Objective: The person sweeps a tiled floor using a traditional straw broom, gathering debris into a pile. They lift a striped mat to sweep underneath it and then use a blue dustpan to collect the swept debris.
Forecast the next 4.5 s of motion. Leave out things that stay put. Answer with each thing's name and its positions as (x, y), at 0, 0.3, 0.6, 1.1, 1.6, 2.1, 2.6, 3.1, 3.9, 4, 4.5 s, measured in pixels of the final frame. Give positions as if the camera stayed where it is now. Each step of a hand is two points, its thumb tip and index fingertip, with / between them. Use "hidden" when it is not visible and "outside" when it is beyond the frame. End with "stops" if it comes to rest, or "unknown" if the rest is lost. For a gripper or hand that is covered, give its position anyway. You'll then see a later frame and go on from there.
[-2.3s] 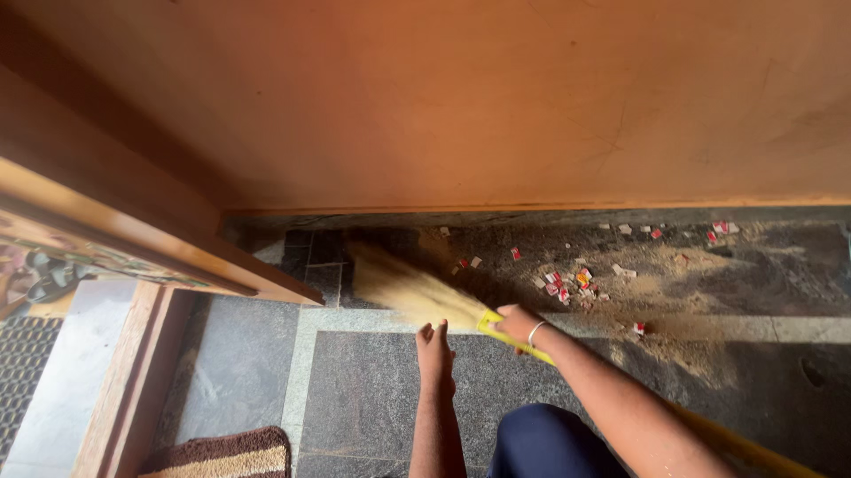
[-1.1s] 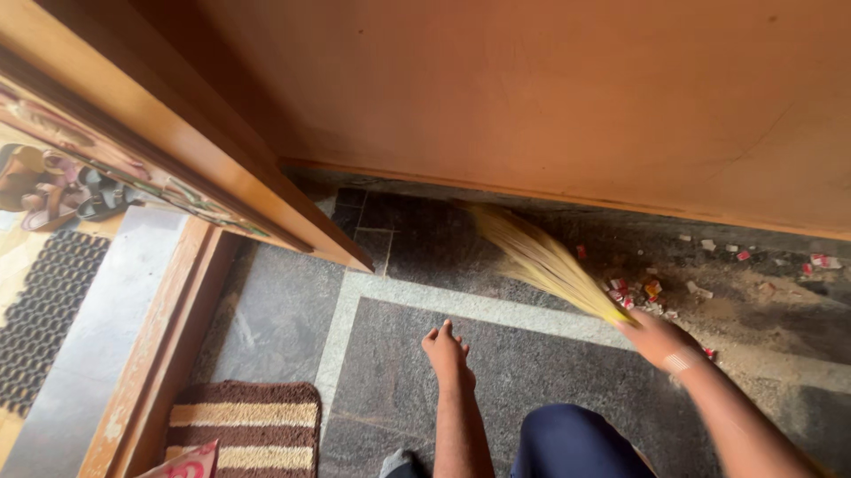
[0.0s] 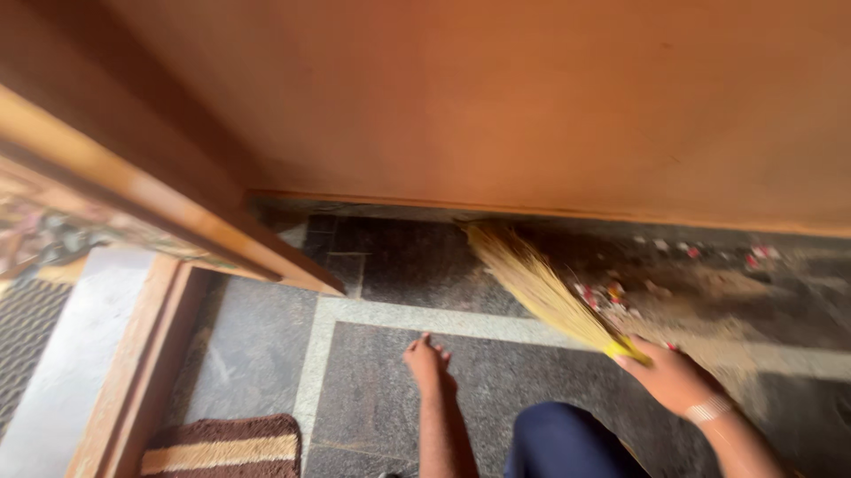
straw broom with yellow handle: (612, 345) (490, 283) (456, 252) (708, 363) (523, 422) (599, 406) outside (519, 461) (693, 450) (688, 476) (644, 373)
left hand: (428, 335)/(423, 337) (438, 329)/(431, 331) (438, 337)/(433, 337) (458, 330)/(453, 332) (421, 356)/(420, 358) (380, 419)/(371, 421) outside (339, 463)/(337, 457) (481, 350)/(481, 347) (489, 344)/(488, 342) (471, 349)/(465, 346)
right hand: (622, 360)/(632, 336) (500, 299)/(497, 273) (460, 260)/(470, 264) (723, 389)/(739, 360) (580, 458)/(572, 435) (597, 429)/(594, 379) outside outside/(516, 436) (703, 477)/(710, 450) outside/(708, 473) (653, 379)/(652, 381)

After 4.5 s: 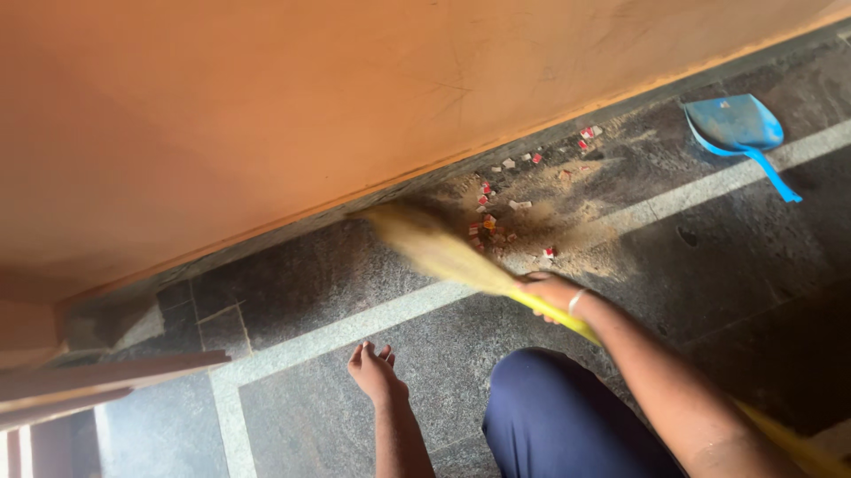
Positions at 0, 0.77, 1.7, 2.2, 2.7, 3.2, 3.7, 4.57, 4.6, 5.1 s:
straw broom with yellow handle: (512, 288) (534, 254) (838, 198) (639, 211) (553, 217) (719, 189) (757, 322) (720, 283) (721, 280) (711, 239)
left hand: (367, 345)/(363, 344) (384, 255)/(390, 262) (474, 225)/(469, 243) (464, 232)/(462, 247) (444, 246)/(445, 252) (426, 244)/(429, 257) (448, 241)/(449, 251) (522, 244)/(507, 254) stops
right hand: (518, 290)/(521, 291) (549, 272)/(540, 232) (833, 207)/(843, 210) (661, 225)/(663, 206) (570, 231)/(562, 223) (717, 196)/(729, 190) (748, 331)/(777, 314) (711, 289)/(703, 293) (713, 283)/(706, 284) (701, 241)/(692, 250)

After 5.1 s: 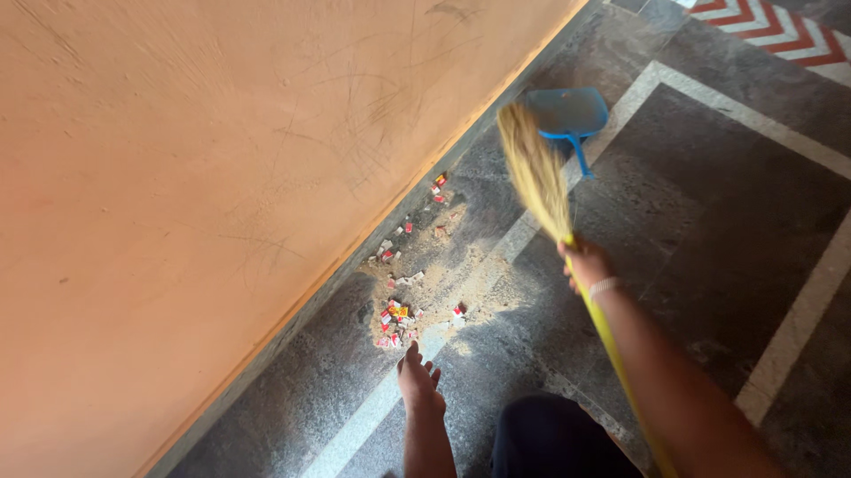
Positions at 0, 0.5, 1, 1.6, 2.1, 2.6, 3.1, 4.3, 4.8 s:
straw broom with yellow handle: (565, 236) (545, 257) (581, 305) (578, 327) (757, 366) hidden hidden outside outside
left hand: (413, 346)/(412, 349) (402, 359)/(403, 361) (413, 350)/(412, 351) (417, 329)/(424, 329) (459, 282)/(455, 294) unknown
right hand: (558, 246)/(559, 251) (544, 265)/(549, 270) (574, 308)/(581, 324) (575, 337)/(583, 320) outside/(780, 345) unknown

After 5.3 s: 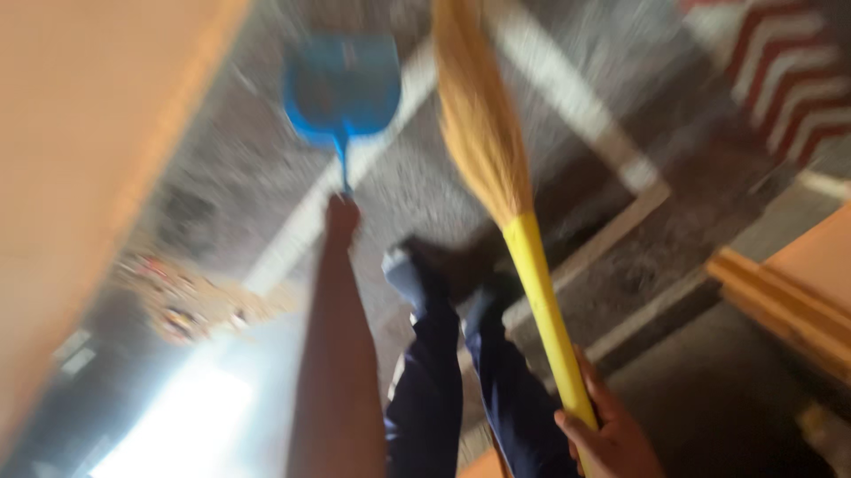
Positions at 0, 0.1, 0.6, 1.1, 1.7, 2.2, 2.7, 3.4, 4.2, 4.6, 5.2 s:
straw broom with yellow handle: (520, 228) (518, 246) (705, 223) outside outside (683, 303) outside outside outside (746, 377) (529, 39)
blue plastic dustpan: (342, 90) (345, 140) (390, 205) (431, 139) (466, 248) (435, 376) (452, 383) (423, 453) outside (438, 451) (427, 351)
left hand: (359, 205)/(354, 200) (367, 243)/(363, 243) (425, 383)/(427, 387) (598, 399)/(595, 397) outside outside outside outside outside outside outside
right hand: (556, 424)/(577, 360) (559, 427)/(582, 358) outside/(817, 425) outside outside outside/(821, 311) outside outside outside outside outside/(804, 13)

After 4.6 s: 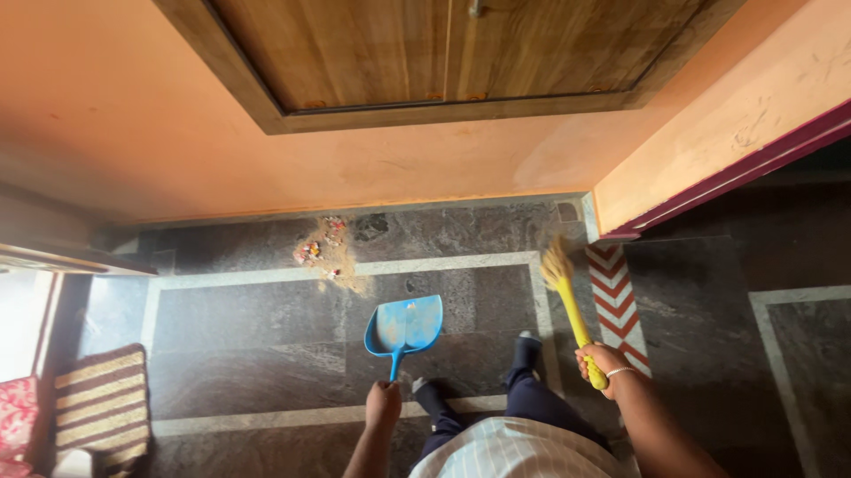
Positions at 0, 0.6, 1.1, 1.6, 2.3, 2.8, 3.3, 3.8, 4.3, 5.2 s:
straw broom with yellow handle: (564, 288) (588, 230) (539, 221) (468, 238) (528, 337) (552, 249) (602, 268) (572, 200) (588, 282) (497, 367)
blue plastic dustpan: (404, 327) (480, 276) (445, 314) (452, 391) (478, 402) (558, 389) (590, 354) (615, 356) (589, 363) (511, 477)
left hand: (396, 377)/(394, 384) (493, 334)/(496, 345) (474, 367)/(477, 376) (504, 432)/(511, 437) (539, 427)/(543, 432) (622, 397)/(632, 397) (660, 359)/(666, 359) (685, 355)/(692, 357) (649, 366)/(656, 370) (571, 455)/(578, 451)
right hand: (574, 347)/(577, 346) (634, 296)/(625, 276) (629, 288)/(616, 263) (583, 287)/(564, 267) (624, 265)/(600, 255) (618, 176)/(615, 176) (673, 186)/(665, 184) (651, 149)/(645, 146) (635, 204)/(621, 207) (551, 284)/(533, 288)

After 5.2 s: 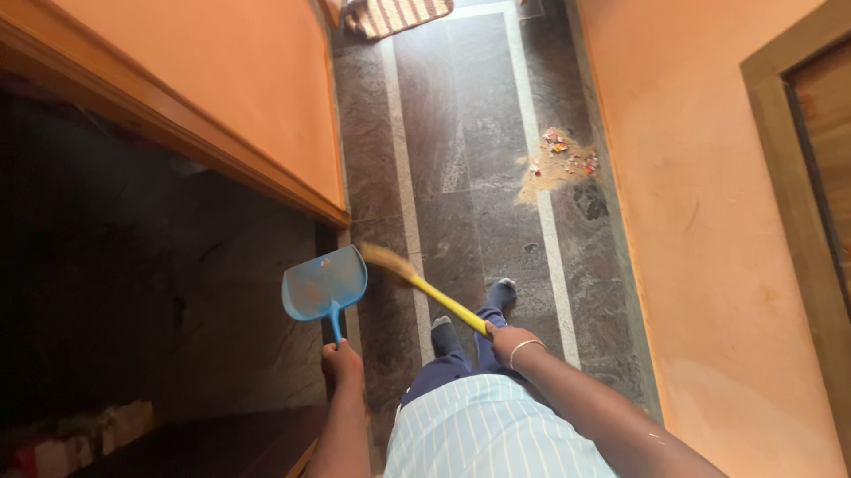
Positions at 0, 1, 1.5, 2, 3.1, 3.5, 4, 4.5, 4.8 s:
straw broom with yellow handle: (419, 281) (385, 159) (433, 125) (463, 134) (537, 166) (582, 127) (549, 176) (641, 153) (623, 149)
blue plastic dustpan: (324, 284) (332, 222) (311, 210) (365, 144) (477, 61) (474, 65) (488, 65) (482, 101) (490, 122)
left hand: (341, 340)/(342, 347) (349, 271)/(350, 280) (326, 255)/(327, 265) (363, 192)/(363, 201) (436, 87)/(429, 95) (437, 92)/(430, 101) (451, 97)/(443, 104) (465, 148)/(458, 156) (481, 169)/(473, 178)
right hand: (498, 342)/(492, 325) (438, 219)/(437, 207) (468, 178)/(473, 188) (509, 192)/(516, 189) (551, 243)/(552, 248) (592, 203)/(591, 209) (585, 243)/(588, 249) (682, 236)/(686, 237) (682, 240)/(684, 239)

